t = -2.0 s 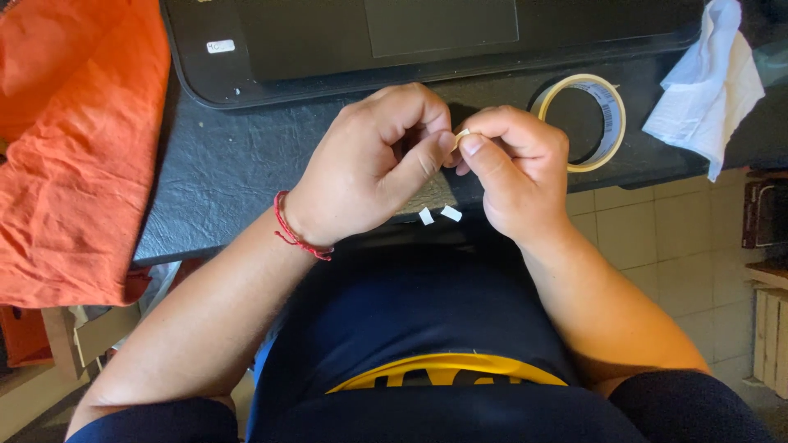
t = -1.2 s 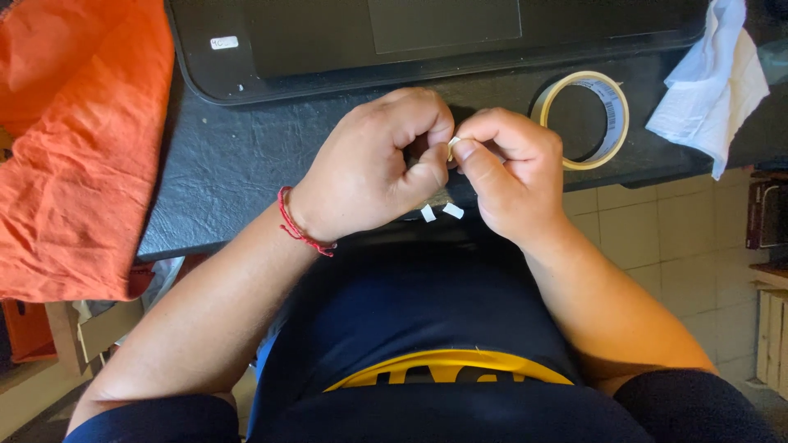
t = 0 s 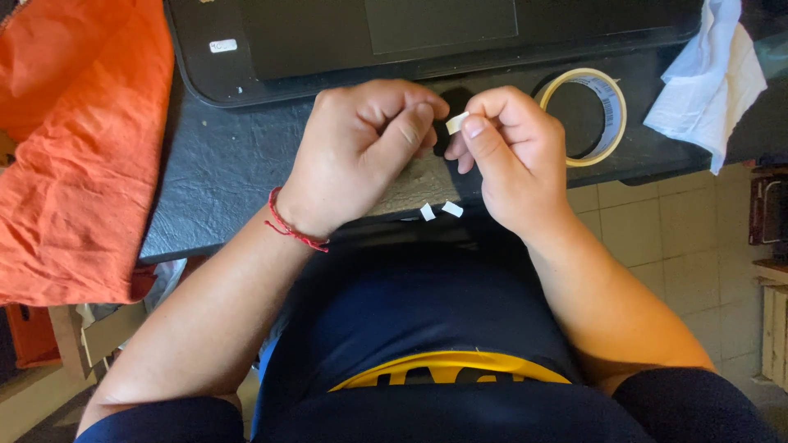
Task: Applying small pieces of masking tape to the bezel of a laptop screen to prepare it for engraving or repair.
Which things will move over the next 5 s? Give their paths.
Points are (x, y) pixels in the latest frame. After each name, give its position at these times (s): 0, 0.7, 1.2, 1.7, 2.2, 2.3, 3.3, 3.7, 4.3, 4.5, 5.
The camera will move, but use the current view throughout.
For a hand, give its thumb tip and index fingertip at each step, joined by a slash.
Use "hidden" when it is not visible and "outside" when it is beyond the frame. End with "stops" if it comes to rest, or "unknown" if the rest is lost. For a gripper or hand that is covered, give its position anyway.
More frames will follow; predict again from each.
small piece of masking tape: (457, 123) (453, 128) (454, 132) (454, 116) (465, 139) (462, 138) (457, 158) (462, 163) stops
small piece of masking tape: (453, 209) (453, 209) (453, 209) (453, 209) (453, 208) (450, 208) (461, 162) (465, 168) stops
left hand: (429, 109)/(440, 127) (440, 128)/(433, 153) (449, 132)/(437, 158) (439, 116)/(435, 129) (449, 135)/(445, 152) (447, 136)/(443, 153) (443, 157)/(439, 163) (449, 161)/(446, 169) (449, 166)/(441, 171) stops
right hand: (467, 118)/(465, 133) (470, 118)/(456, 144) (466, 127)/(459, 143) (522, 134)/(496, 174) (458, 216)/(457, 221) (458, 214)/(454, 219) (469, 153)/(477, 170) (458, 167)/(478, 179) stops

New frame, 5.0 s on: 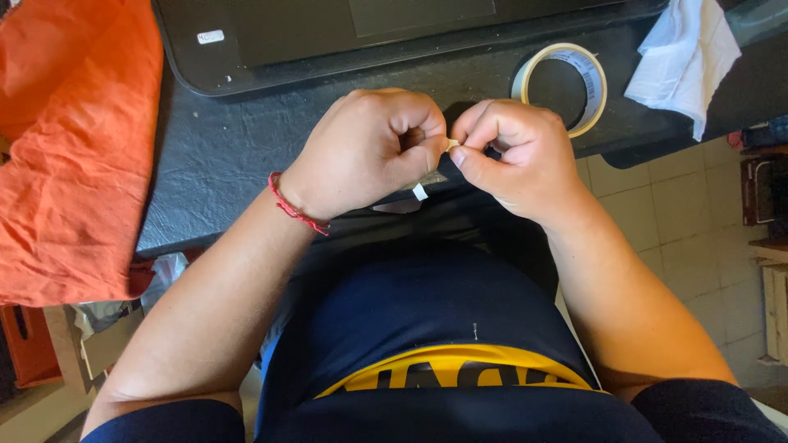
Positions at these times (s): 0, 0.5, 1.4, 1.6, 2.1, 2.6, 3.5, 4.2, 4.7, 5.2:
small piece of masking tape: (451, 144) (451, 143) (467, 63) (472, 38) outside hidden outside hidden hidden hidden
left hand: (439, 145)/(430, 152) (430, 145)/(421, 155) (448, 128)/(432, 132) (457, 34)/(445, 41) outside unknown
right hand: (448, 151)/(468, 160) (449, 149)/(470, 159) (462, 124)/(470, 123) (489, 54)/(494, 23) outside unknown

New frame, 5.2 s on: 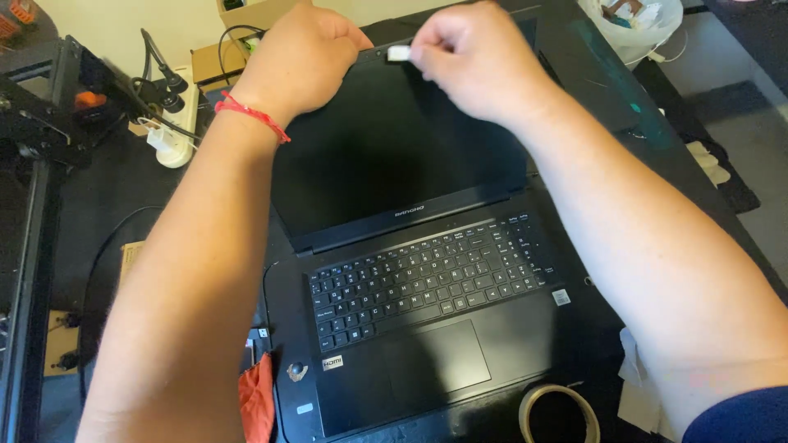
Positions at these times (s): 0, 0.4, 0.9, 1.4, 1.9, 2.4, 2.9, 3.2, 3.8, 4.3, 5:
small piece of masking tape: (399, 53) (377, 52) (383, 50) (392, 49) (389, 49) (390, 50) (392, 48) (387, 45) (389, 47) (383, 50) (390, 47)
left hand: (343, 45)/(367, 64) (353, 51)/(324, 57) (376, 45)/(337, 76) (378, 45)/(355, 81) (379, 44)/(362, 75) (377, 43)/(356, 81) (378, 46)/(370, 61) (377, 46)/(370, 59) (377, 46)/(368, 70) (366, 65)/(371, 59) (384, 46)/(346, 80)
right hand: (415, 46)/(419, 68) (391, 40)/(394, 62) (394, 35)/(398, 59) (463, 5)/(459, 14) (396, 45)/(396, 41) (401, 48)/(392, 39) (421, 47)/(393, 34) (388, 49)/(393, 43) (388, 51)/(393, 48) (393, 48)/(394, 53) (396, 37)/(398, 54)

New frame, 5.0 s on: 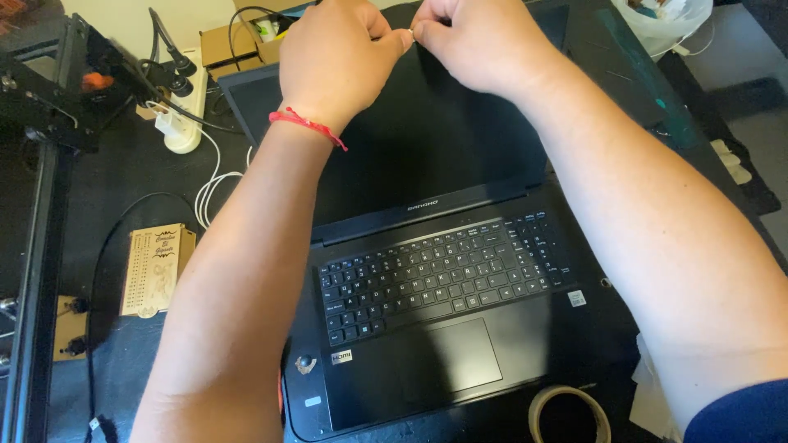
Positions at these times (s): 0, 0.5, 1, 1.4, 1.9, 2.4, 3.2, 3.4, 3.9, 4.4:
left hand: (405, 34)/(365, 69) (401, 36)/(375, 69) (389, 37)/(382, 63) (399, 37)/(383, 67) (385, 36)/(379, 59) (376, 46)/(377, 61) (392, 45)/(391, 49) (407, 45)/(396, 42) (405, 56)/(397, 36) (399, 35)/(395, 42)

